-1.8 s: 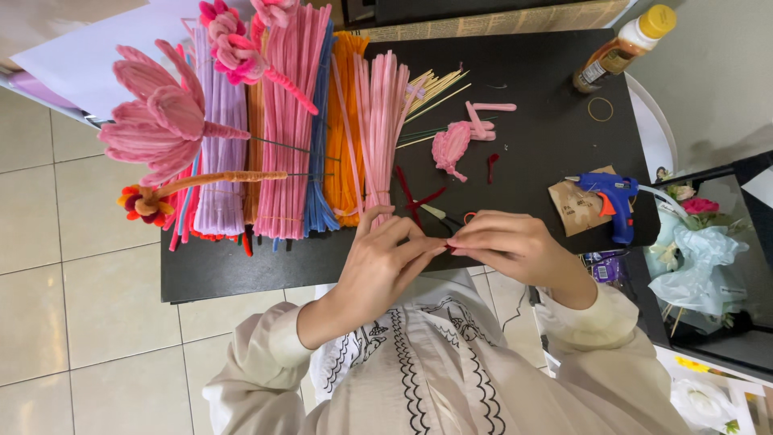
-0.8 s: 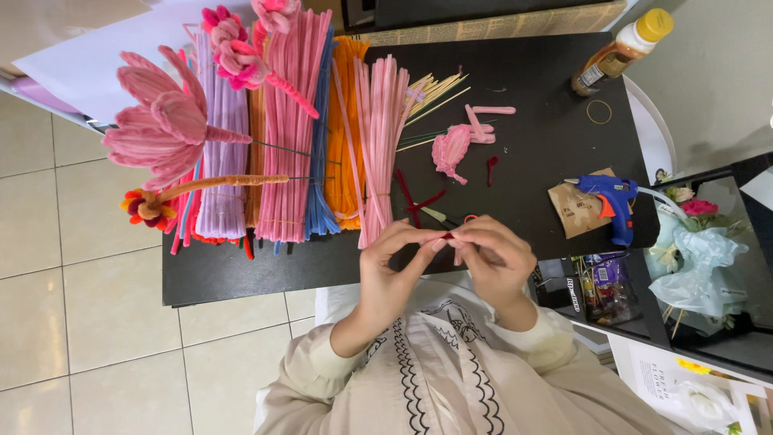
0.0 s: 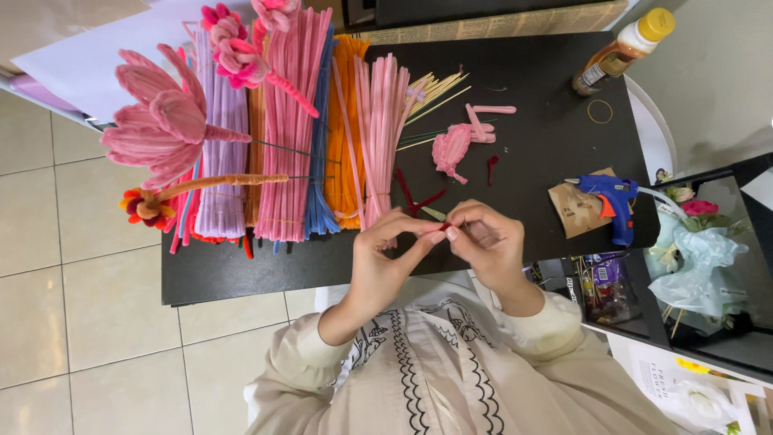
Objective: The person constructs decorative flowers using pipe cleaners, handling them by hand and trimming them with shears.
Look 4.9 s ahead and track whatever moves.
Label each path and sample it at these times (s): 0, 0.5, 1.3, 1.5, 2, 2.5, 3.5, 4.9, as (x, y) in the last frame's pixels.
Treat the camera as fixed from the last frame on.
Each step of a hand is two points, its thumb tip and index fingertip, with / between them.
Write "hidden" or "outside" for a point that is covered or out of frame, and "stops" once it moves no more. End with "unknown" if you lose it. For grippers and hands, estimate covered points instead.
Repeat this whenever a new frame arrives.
dark red pipe cleaner: (444, 226) (440, 228) (434, 217) (426, 219) (429, 222) (438, 236) (438, 224) (425, 217)
left hand: (442, 238)/(440, 227) (435, 237)/(436, 229) (435, 225)/(433, 217) (427, 228)/(423, 217) (428, 232)/(424, 221) (433, 252)/(438, 244) (438, 239)/(436, 225) (427, 235)/(423, 224)
right hand: (445, 228)/(448, 228) (447, 233)/(443, 228) (441, 214)/(434, 217) (473, 191)/(462, 190) (435, 224)/(434, 218) (439, 233)/(441, 234) (451, 215)/(443, 214) (463, 240)/(468, 229)

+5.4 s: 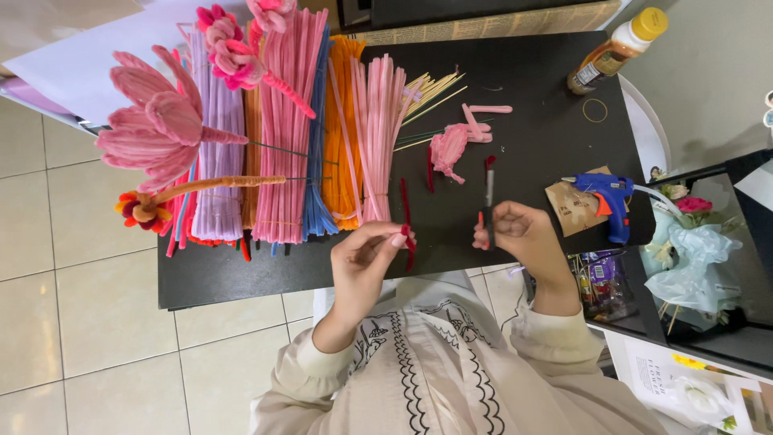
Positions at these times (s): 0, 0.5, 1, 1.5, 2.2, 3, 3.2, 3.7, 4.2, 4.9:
dark red pipe cleaner: (408, 237) (398, 261) (440, 212) (444, 212) (440, 220) stops
black and orange scissors: (489, 210) (504, 212) (456, 233) (451, 231) (447, 234) (445, 235) stops
left hand: (401, 236)/(403, 227) (388, 258)/(390, 254) (441, 224)/(438, 215) (442, 221)/(439, 212) (435, 216)/(435, 212) (439, 213)/(440, 213) (440, 215)/(442, 215) (441, 219)/(443, 219) stops
right hand: (474, 238)/(484, 226) (480, 243)/(483, 212) (444, 271)/(441, 238) (430, 261)/(436, 239) (430, 263)/(440, 243) (424, 259)/(432, 235) (424, 258)/(434, 237) (426, 260)/(434, 240) stops

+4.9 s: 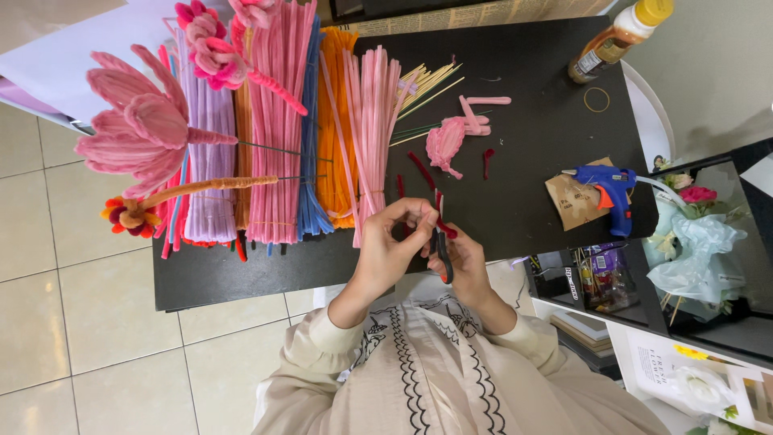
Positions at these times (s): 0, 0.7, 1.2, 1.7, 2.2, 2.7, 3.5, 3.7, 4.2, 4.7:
left hand: (435, 219)/(438, 222) (426, 214)/(426, 212) (430, 216)/(432, 220) (428, 215)/(430, 217) (423, 209)/(428, 211) (423, 207)/(427, 208) (420, 210)/(427, 212) (423, 209)/(429, 210) (423, 209)/(426, 209) (419, 205)/(422, 204)

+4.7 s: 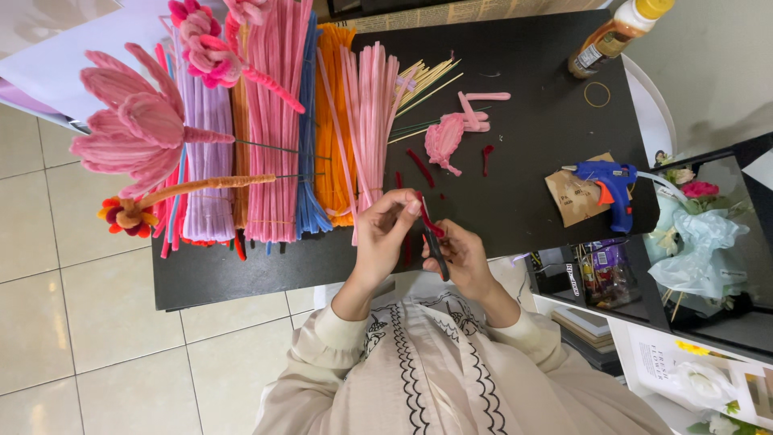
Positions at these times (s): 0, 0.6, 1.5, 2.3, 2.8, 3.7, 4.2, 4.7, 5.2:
dark red pipe cleaner: (426, 219) (426, 221) (426, 221) (425, 212) (426, 212) (443, 220) (421, 206) stops
black and orange scissors: (432, 238) (438, 233) (433, 237) (473, 212) (476, 196) (486, 188) (439, 234) stops
left hand: (418, 202)/(421, 201) (415, 204)/(421, 205) (418, 206)/(423, 209) (419, 208)/(421, 207) (433, 222)/(429, 212) (443, 235)/(443, 226) (425, 217)/(421, 207) stops
right hand: (419, 262)/(429, 244) (425, 255)/(434, 245) (422, 260)/(436, 245) (432, 224)/(456, 206) (441, 213)/(454, 195) (446, 207)/(462, 188) (425, 264)/(430, 238) (425, 261)/(430, 241) (421, 263)/(434, 250)

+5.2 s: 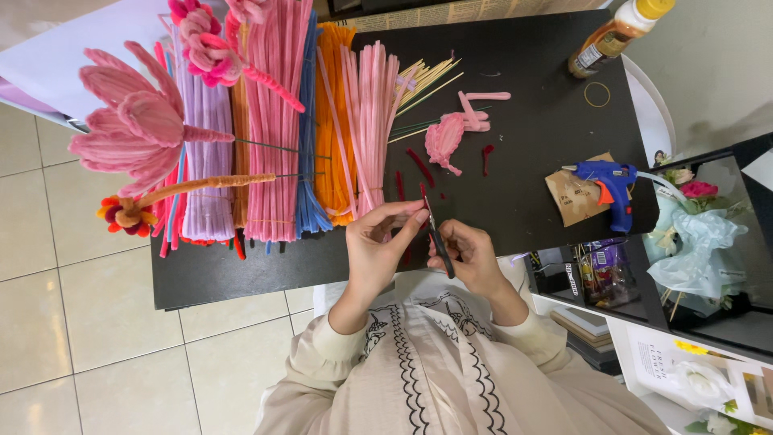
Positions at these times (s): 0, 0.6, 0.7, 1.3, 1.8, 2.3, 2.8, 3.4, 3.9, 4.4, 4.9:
dark red pipe cleaner: (425, 202) (425, 203) (425, 202) (425, 204) (428, 205) (431, 212) (432, 214) (431, 219) (430, 212) (429, 212) (433, 218)
left hand: (429, 215)/(423, 204) (429, 217)/(422, 205) (428, 218)/(422, 206) (428, 219)/(422, 207) (431, 221)/(425, 210) (434, 224)/(430, 213) (434, 226)/(431, 213) (434, 227)/(432, 214) (427, 222)/(420, 197) (432, 227)/(424, 201) (437, 229)/(431, 209)

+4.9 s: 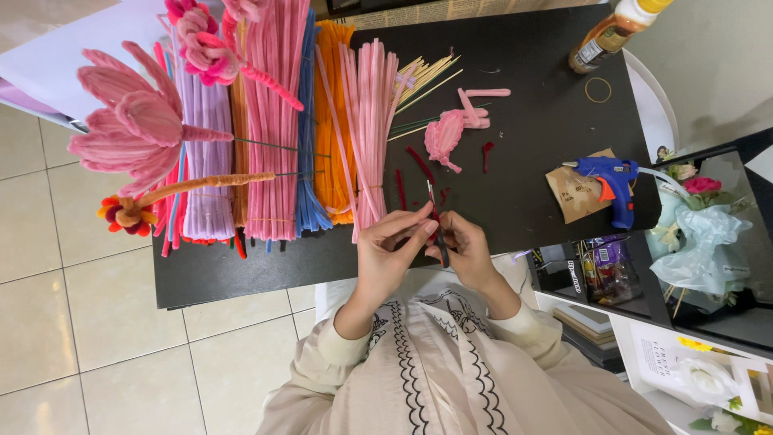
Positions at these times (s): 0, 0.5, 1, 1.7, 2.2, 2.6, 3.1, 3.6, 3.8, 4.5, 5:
black and orange scissors: (438, 227) (434, 224) (458, 210) (431, 224) (457, 211) (432, 226) (438, 224) (438, 223) (445, 229) (434, 225) (437, 222)
left hand: (436, 227)/(430, 206) (429, 224)/(424, 201) (423, 226)/(419, 204) (429, 225)/(425, 206) (421, 229)/(419, 205) stops
right hand: (424, 248)/(437, 238) (420, 243)/(433, 238) (490, 211)/(446, 233) (418, 244)/(434, 238) (470, 231)/(446, 228) (416, 246)/(438, 235) (442, 239)/(457, 223) (445, 241)/(454, 231) (448, 248)/(456, 249) (423, 245)/(442, 225) (442, 243)/(453, 227)

